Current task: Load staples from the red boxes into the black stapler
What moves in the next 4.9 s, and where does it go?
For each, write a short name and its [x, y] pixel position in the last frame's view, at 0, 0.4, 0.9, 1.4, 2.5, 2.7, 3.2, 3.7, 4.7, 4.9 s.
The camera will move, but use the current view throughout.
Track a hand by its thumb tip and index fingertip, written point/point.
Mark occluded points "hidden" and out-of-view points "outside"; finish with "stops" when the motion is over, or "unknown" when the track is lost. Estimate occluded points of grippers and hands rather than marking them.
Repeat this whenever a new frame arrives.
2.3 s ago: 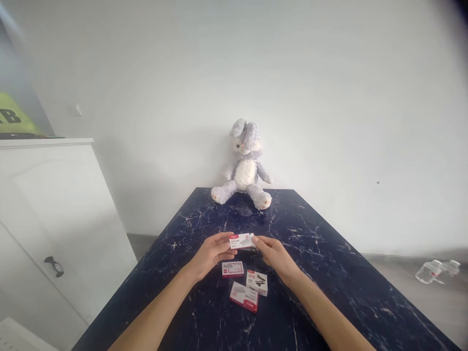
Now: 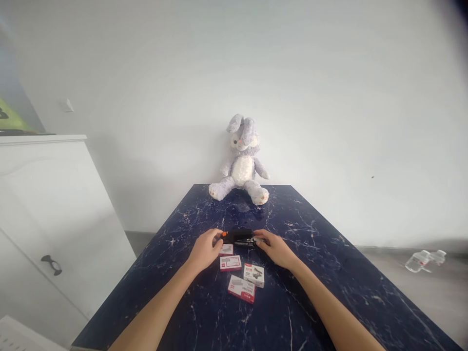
black stapler: [239, 237] [239, 237] [238, 237] [238, 237] [244, 241] [244, 239] [249, 239] stops
red and white staple box: [226, 250] [226, 250] [226, 250] [226, 250] [231, 257] [224, 257] [228, 292] [234, 278] [235, 271] [235, 271]
red and white staple box: [230, 262] [230, 262] [230, 262] [230, 262] [235, 272] [232, 267] [245, 281] [248, 280] [242, 268] [242, 268]
red and white staple box: [241, 289] [241, 289] [241, 289] [241, 289] [241, 289] [241, 289] [241, 289] [241, 289] [270, 324] [252, 293]
left hand: [222, 241]/[226, 235] [222, 240]/[226, 235] [225, 243]/[224, 226] [224, 241]/[223, 224] [238, 264]/[243, 245] [231, 259]/[237, 244] [226, 314]/[251, 269] [237, 302]/[252, 261] outside/[270, 318] [256, 316]/[255, 289]
right hand: [259, 241]/[253, 234] [259, 242]/[253, 238] [265, 241]/[261, 232] [267, 246]/[259, 230] [257, 236]/[255, 223] stops

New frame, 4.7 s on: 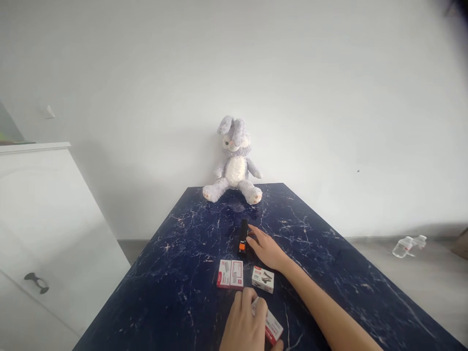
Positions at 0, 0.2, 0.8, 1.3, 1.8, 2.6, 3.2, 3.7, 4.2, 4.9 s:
red and white staple box: [224, 274] [224, 274] [224, 274] [225, 276] [231, 254] hidden hidden hidden hidden hidden
red and white staple box: [237, 274] [237, 274] [234, 261] [227, 270] [234, 252] hidden hidden hidden hidden hidden
red and white staple box: [269, 323] [249, 294] [226, 263] [224, 261] [232, 246] stops
left hand: outside/[268, 317] [253, 316]/[252, 289] [233, 283]/[232, 263] [226, 281]/[223, 263] [235, 263]/[234, 245] [235, 262]/[233, 230] [236, 270]/[236, 239] [238, 269]/[239, 238] [234, 269]/[231, 228] [237, 268]/[235, 240]
right hand: [250, 237]/[248, 225] [250, 237]/[247, 225] [251, 234]/[245, 236] [250, 235]/[246, 236] [248, 260]/[248, 240] [248, 266]/[248, 253] [248, 265]/[248, 253] [248, 265]/[248, 252] [247, 264]/[247, 253] [250, 262]/[246, 247]

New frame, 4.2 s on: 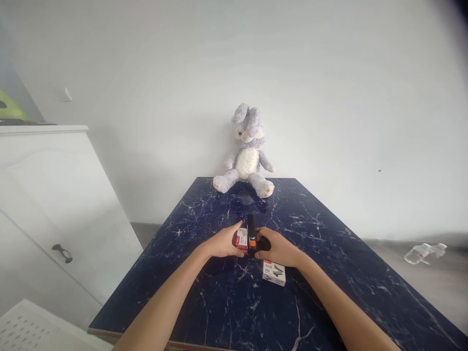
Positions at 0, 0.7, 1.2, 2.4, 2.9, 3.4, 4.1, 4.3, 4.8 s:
black stapler: [252, 235] [251, 234] [252, 236] [254, 230] [307, 216] stops
red and white staple box: [242, 239] [242, 237] [242, 238] [243, 242] [272, 230] [296, 221] stops
white box with black picture: [274, 273] [274, 273] [271, 276] [243, 230] [293, 215] stops
left hand: [245, 258]/[242, 218] [248, 257]/[246, 230] [240, 252]/[239, 219] [245, 254]/[241, 218] unknown
right hand: [258, 254]/[258, 243] [261, 252]/[257, 237] [282, 288]/[257, 263] [247, 227]/[256, 237] [299, 213]/[308, 225] [318, 207]/[311, 219] [327, 212]/[325, 224] [323, 212]/[323, 225] [320, 212]/[320, 225]

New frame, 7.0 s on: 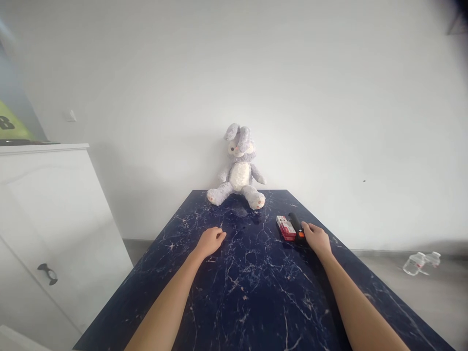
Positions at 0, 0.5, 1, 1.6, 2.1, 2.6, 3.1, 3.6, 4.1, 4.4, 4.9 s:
black stapler: [296, 227] [296, 227] [296, 225] [270, 227] [229, 233] [219, 240] [216, 237] [214, 247] [189, 233] stops
red and white staple box: [286, 231] [286, 231] [286, 232] [262, 236] [218, 243] [211, 237] [209, 238] [206, 240] [185, 230] [181, 234] [180, 238]
white box with black picture: [284, 223] [284, 223] [283, 224] [256, 223] [248, 225] [242, 226] [238, 229] [213, 227] [189, 224] stops
left hand: [225, 233]/[221, 242] [226, 233]/[221, 242] [226, 234]/[221, 242] [234, 236]/[235, 229] [218, 256]/[218, 229] [210, 242]/[212, 228] [217, 254]/[213, 224] [207, 260]/[210, 226] [188, 244]/[183, 224] [181, 235]/[182, 238] [173, 233]/[172, 232]
right hand: [303, 223]/[304, 234] [304, 221]/[303, 229] [292, 225]/[296, 226] [268, 231]/[270, 231] [225, 233]/[229, 235] [243, 231]/[244, 223] [241, 233]/[241, 226] [237, 246]/[225, 230] [202, 236]/[204, 220] [207, 234]/[203, 227] [200, 240]/[202, 220]

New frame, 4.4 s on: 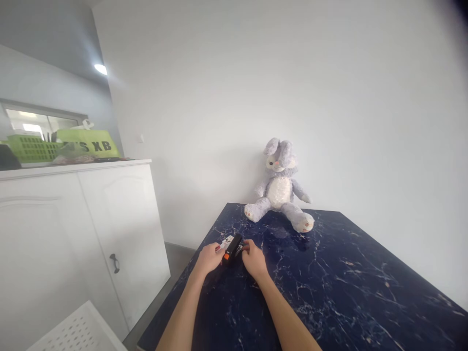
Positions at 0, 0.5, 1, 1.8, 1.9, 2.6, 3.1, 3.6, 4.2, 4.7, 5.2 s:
black stapler: [233, 250] [233, 249] [238, 256] [241, 260] [241, 260] [246, 263] stops
red and white staple box: [223, 247] [221, 251] [220, 251] [216, 248] [211, 246] [224, 240] [244, 252] [243, 252] [244, 249] [249, 252] [251, 253]
left hand: [224, 248]/[223, 251] [216, 244]/[214, 243] [224, 259]/[223, 246] [212, 250]/[212, 247] [211, 248]/[210, 243] [215, 239]/[217, 236] [237, 248]/[239, 245] [234, 246]/[234, 242] [235, 245]/[233, 242] [237, 247]/[234, 244] [239, 248]/[238, 244]
right hand: [249, 251]/[244, 243] [242, 257]/[243, 234] [254, 257]/[247, 257] [266, 264]/[256, 261] [266, 263]/[257, 261] [274, 248]/[275, 247] [262, 249]/[257, 249] [258, 249]/[253, 251] [260, 250]/[255, 246] [260, 251]/[258, 247] [261, 250]/[260, 248]

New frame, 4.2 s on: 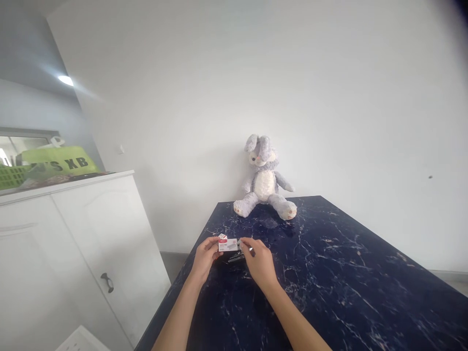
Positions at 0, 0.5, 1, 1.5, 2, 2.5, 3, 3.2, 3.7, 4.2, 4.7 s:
red and white staple box: [228, 245] [232, 247] [234, 247] [236, 250] [231, 252] [213, 255] [194, 258] [194, 258] [194, 258] [204, 250] [207, 250]
left hand: [221, 243]/[221, 240] [223, 244]/[222, 242] [225, 245]/[225, 241] [229, 250]/[231, 242] [229, 252]/[232, 239] [211, 248]/[209, 244] [230, 251]/[233, 243] [231, 254]/[232, 243] [216, 252]/[216, 245] [209, 250]/[208, 246] [210, 248]/[210, 245]
right hand: [244, 244]/[240, 241] [245, 244]/[244, 241] [246, 243]/[246, 241] [242, 244]/[239, 242] [236, 250]/[233, 247] [250, 256]/[252, 242] [237, 268]/[243, 244] [237, 270]/[241, 244] [241, 262]/[245, 242] [244, 261]/[248, 243] [241, 265]/[242, 246]

